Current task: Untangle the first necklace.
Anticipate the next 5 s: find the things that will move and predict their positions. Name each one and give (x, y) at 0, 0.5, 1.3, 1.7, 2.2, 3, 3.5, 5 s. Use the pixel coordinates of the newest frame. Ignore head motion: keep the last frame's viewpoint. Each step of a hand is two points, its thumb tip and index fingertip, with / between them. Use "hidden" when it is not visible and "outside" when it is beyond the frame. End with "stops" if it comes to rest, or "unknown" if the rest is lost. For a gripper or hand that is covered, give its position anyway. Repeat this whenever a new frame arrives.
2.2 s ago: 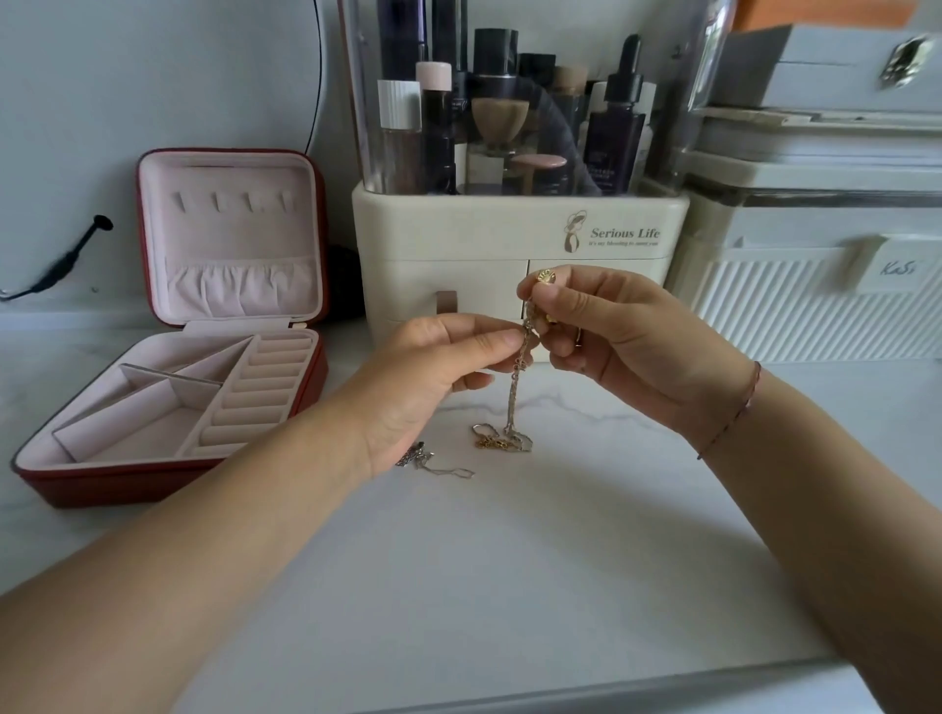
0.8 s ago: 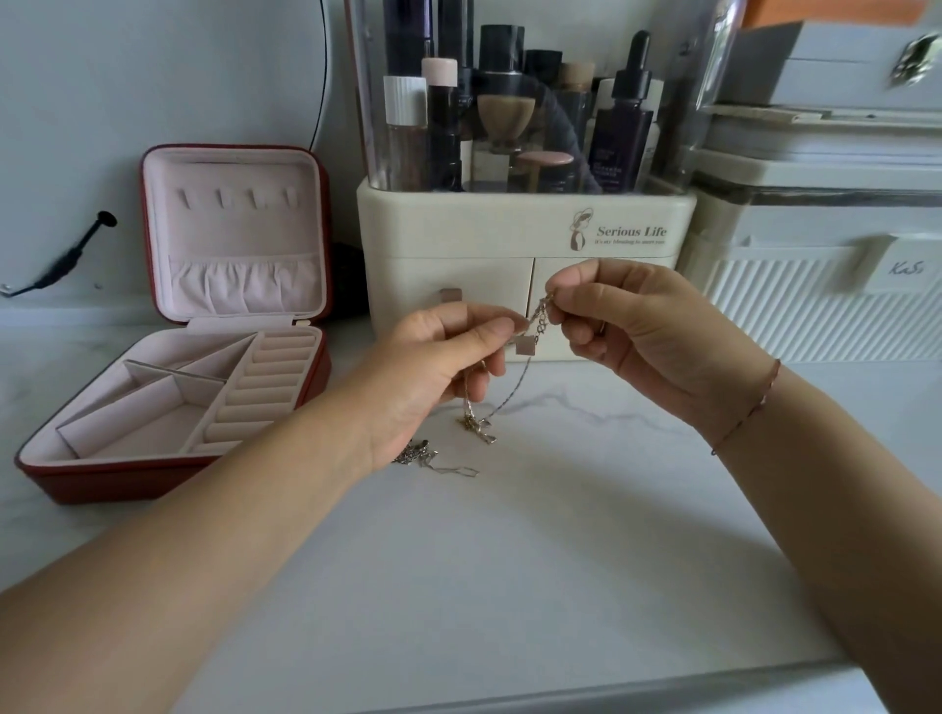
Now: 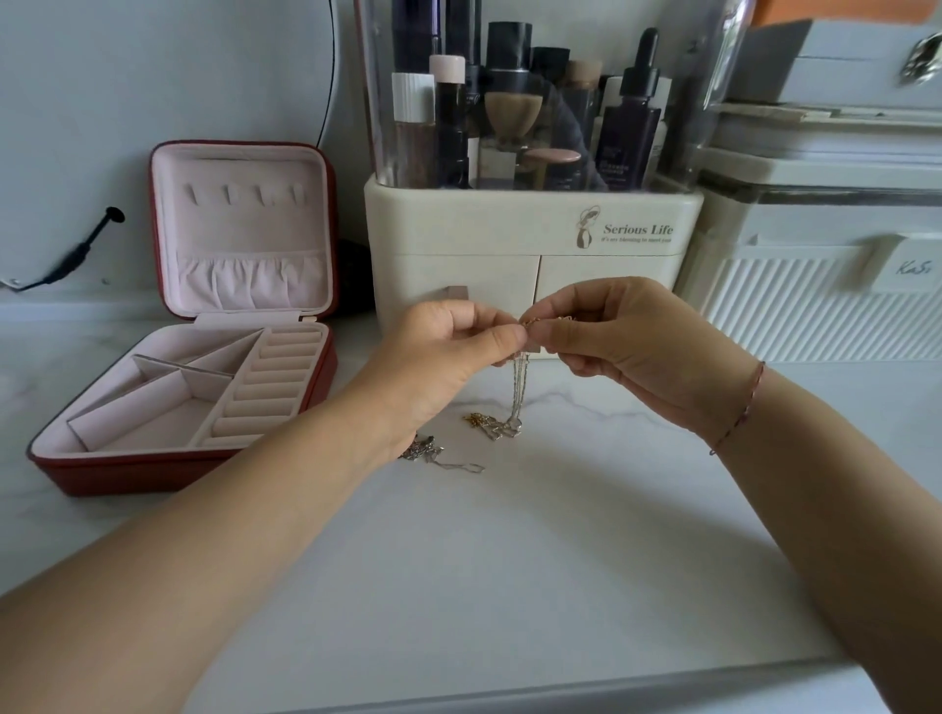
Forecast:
tangled gold and silver necklace chains: (520, 377) (518, 382) (526, 380) (521, 379) (531, 377) (566, 343) (554, 367) (536, 356)
left hand: (525, 331)/(528, 335) (528, 347)/(535, 358) (534, 348)/(517, 338) (532, 341)/(529, 348) (511, 337)/(519, 350) (512, 334)/(514, 368) (544, 341)/(546, 333) (525, 317)/(535, 342)
right hand: (528, 336)/(523, 331) (525, 358)/(528, 349) (537, 339)/(543, 327) (534, 335)/(550, 327) (547, 328)/(568, 331) (610, 258)/(628, 262) (551, 312)/(559, 313) (574, 276)/(581, 284)

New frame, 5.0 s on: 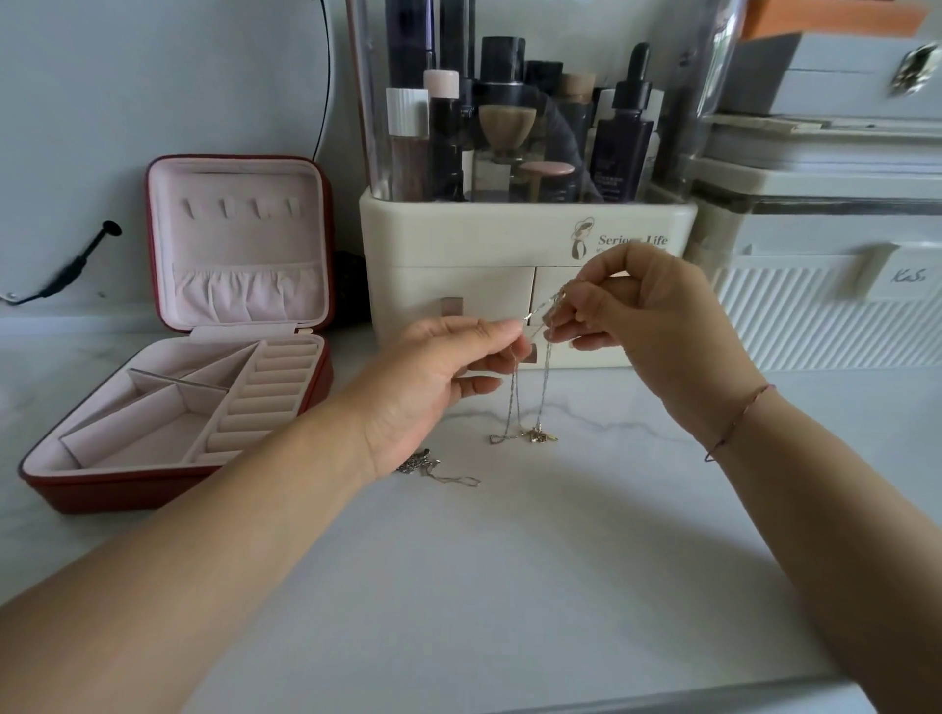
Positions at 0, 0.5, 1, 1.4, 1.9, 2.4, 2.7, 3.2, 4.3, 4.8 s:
tangled gold and silver necklace chains: (531, 368) (539, 358) (550, 309) (563, 339) (523, 385) (523, 382) (523, 386) (524, 391) (530, 394) (519, 391)
left hand: (520, 330)/(530, 355) (499, 325)/(506, 338) (456, 290)/(450, 308) (515, 357)/(508, 387) (537, 344)/(539, 339) (526, 353)/(526, 339) (523, 362)/(547, 358) (521, 342)/(535, 353) (528, 344)/(534, 344) (503, 350)/(507, 350)
right hand: (569, 288)/(576, 295) (569, 277)/(577, 290) (624, 249)/(627, 259) (606, 250)/(612, 255) (527, 319)/(535, 330) (534, 314)/(532, 334) (539, 314)/(523, 331) (534, 325)/(543, 341) (524, 324)/(546, 354) (528, 337)/(547, 353)

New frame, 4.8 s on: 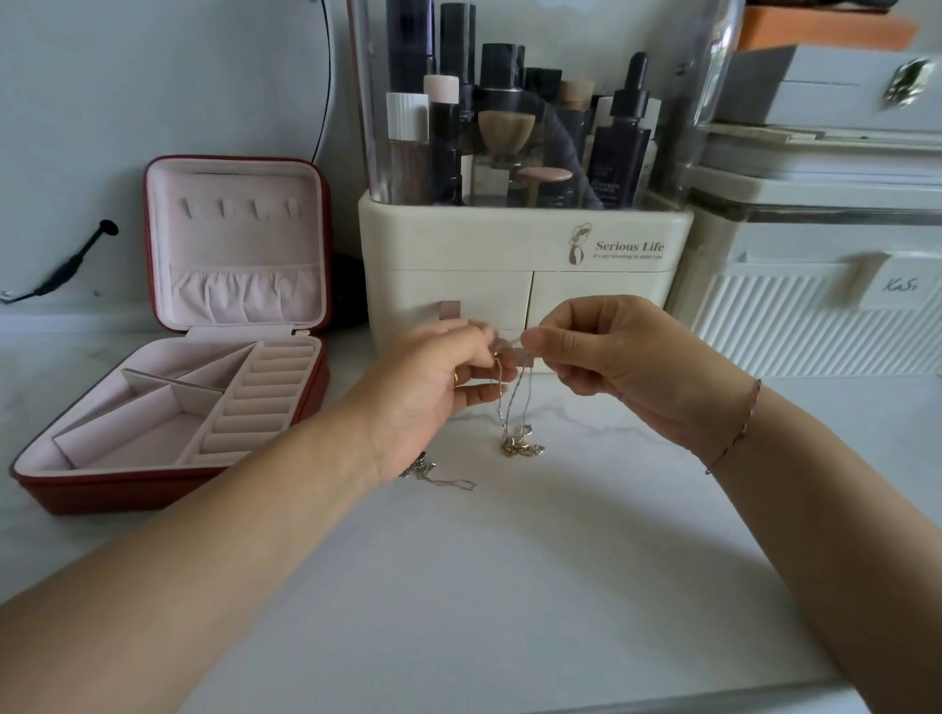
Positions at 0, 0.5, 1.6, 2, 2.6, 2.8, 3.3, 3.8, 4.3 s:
tangled gold and silver necklace chains: (515, 395) (529, 396) (576, 350) (551, 379) (529, 382) (515, 370) (514, 330) (531, 314) (566, 368)
left hand: (500, 354)/(504, 353) (544, 360)/(545, 348) (472, 300)/(475, 345) (520, 333)/(542, 333) (527, 348)/(530, 358) (500, 331)/(494, 341) (474, 327)/(470, 334) (450, 307)/(455, 314) (525, 344)/(524, 395)
right hand: (525, 341)/(544, 357) (530, 332)/(525, 354) (610, 245)/(609, 283) (553, 302)/(524, 341) (539, 346)/(509, 341) (547, 310)/(538, 325) (621, 248)/(603, 253) (648, 245)/(639, 247) (584, 261)/(575, 278)

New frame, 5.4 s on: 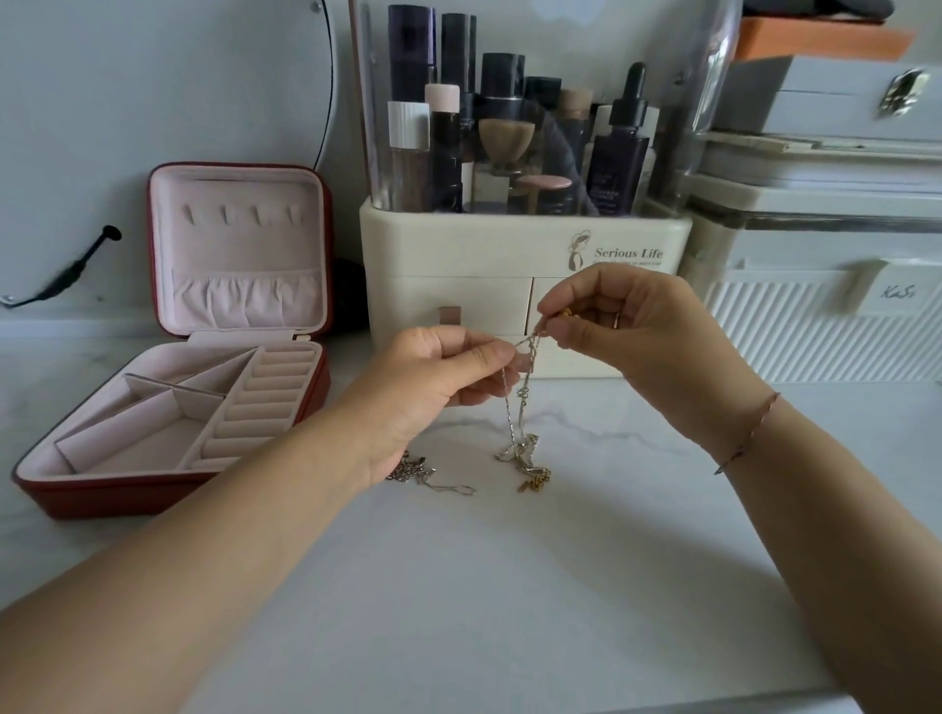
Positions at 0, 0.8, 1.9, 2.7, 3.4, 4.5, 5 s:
tangled gold and silver necklace chains: (523, 395) (501, 409) (505, 389) (498, 357) (521, 357) (539, 369) (527, 379)
left hand: (512, 350)/(527, 363) (530, 345)/(516, 378) (503, 343)/(506, 355) (500, 324)/(494, 329) (490, 319)/(489, 328) (456, 292)/(470, 292) (475, 310)/(503, 257)
right hand: (545, 328)/(542, 313) (521, 350)/(509, 341) (552, 308)/(569, 339) (558, 306)/(561, 331) (554, 325)/(565, 347) (581, 326)/(592, 351) (553, 350)/(587, 367)

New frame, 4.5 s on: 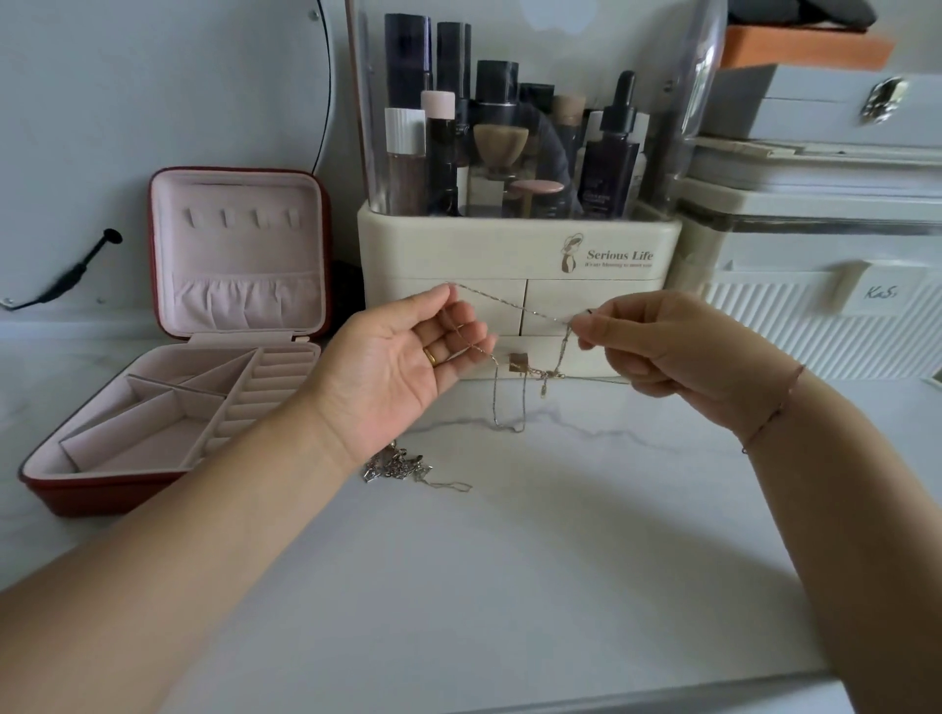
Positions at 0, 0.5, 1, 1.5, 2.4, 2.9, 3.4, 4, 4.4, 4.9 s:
tangled gold and silver necklace chains: (533, 368) (520, 378) (479, 396) (540, 360) (523, 332) (512, 355) (512, 371) (531, 372) (527, 388) (543, 385)
left hand: (452, 294)/(465, 293) (470, 312)/(497, 260) (478, 304)/(512, 243) (459, 323)/(486, 308) (521, 358)/(529, 369) (504, 342)/(521, 360) (521, 379)/(517, 373) (492, 347)/(496, 351) (524, 391)/(522, 389) (479, 325)/(455, 350)
right hand: (572, 327)/(584, 351) (547, 350)/(579, 366) (487, 417)/(473, 396) (594, 267)/(600, 284) (575, 284)/(541, 282) (549, 326)/(549, 325) (520, 370)/(509, 374) (532, 360)/(551, 365) (530, 369)/(520, 374) (554, 391)/(587, 376)

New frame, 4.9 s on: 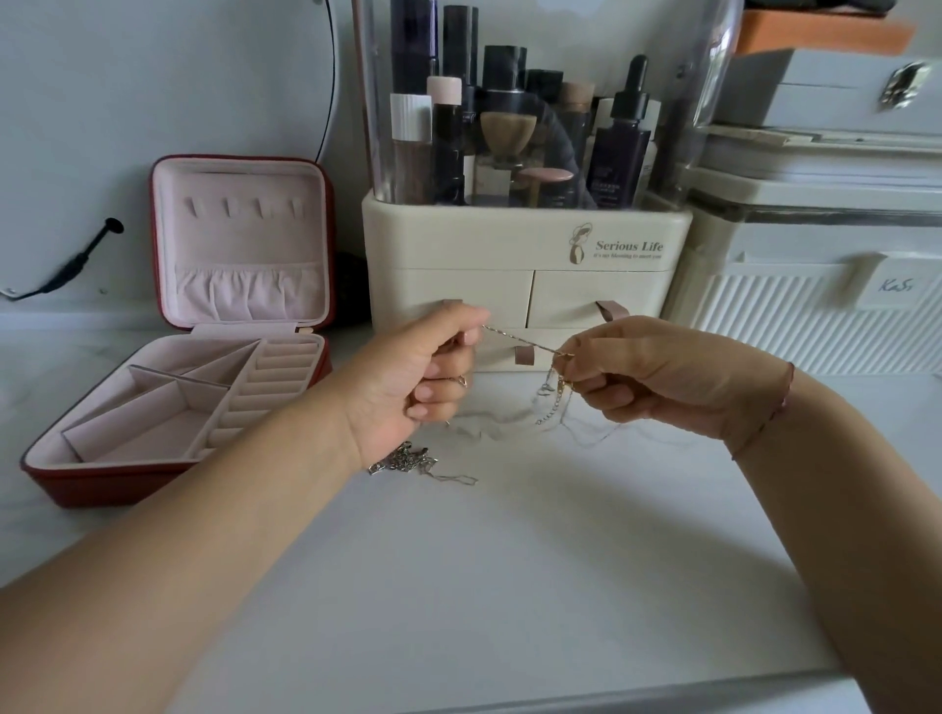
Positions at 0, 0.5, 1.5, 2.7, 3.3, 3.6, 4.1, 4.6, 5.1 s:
tangled gold and silver necklace chains: (551, 377) (554, 369) (527, 330) (525, 331) (564, 368) (549, 388) (517, 395) (508, 384) (528, 381)
left hand: (486, 316)/(462, 341) (496, 314)/(506, 335) (531, 348)/(540, 352) (469, 317)/(458, 348) (498, 338)/(501, 376) (529, 365)/(535, 360) (522, 355)/(534, 357) (509, 338)/(521, 342) (527, 357)/(535, 354)
right hand: (562, 383)/(596, 369) (565, 318)/(580, 346) (600, 267)/(558, 267) (624, 286)/(603, 296) (620, 266)/(592, 262) (588, 304)/(536, 291) (548, 326)/(529, 344) (535, 336)/(530, 343) (550, 314)/(547, 325)

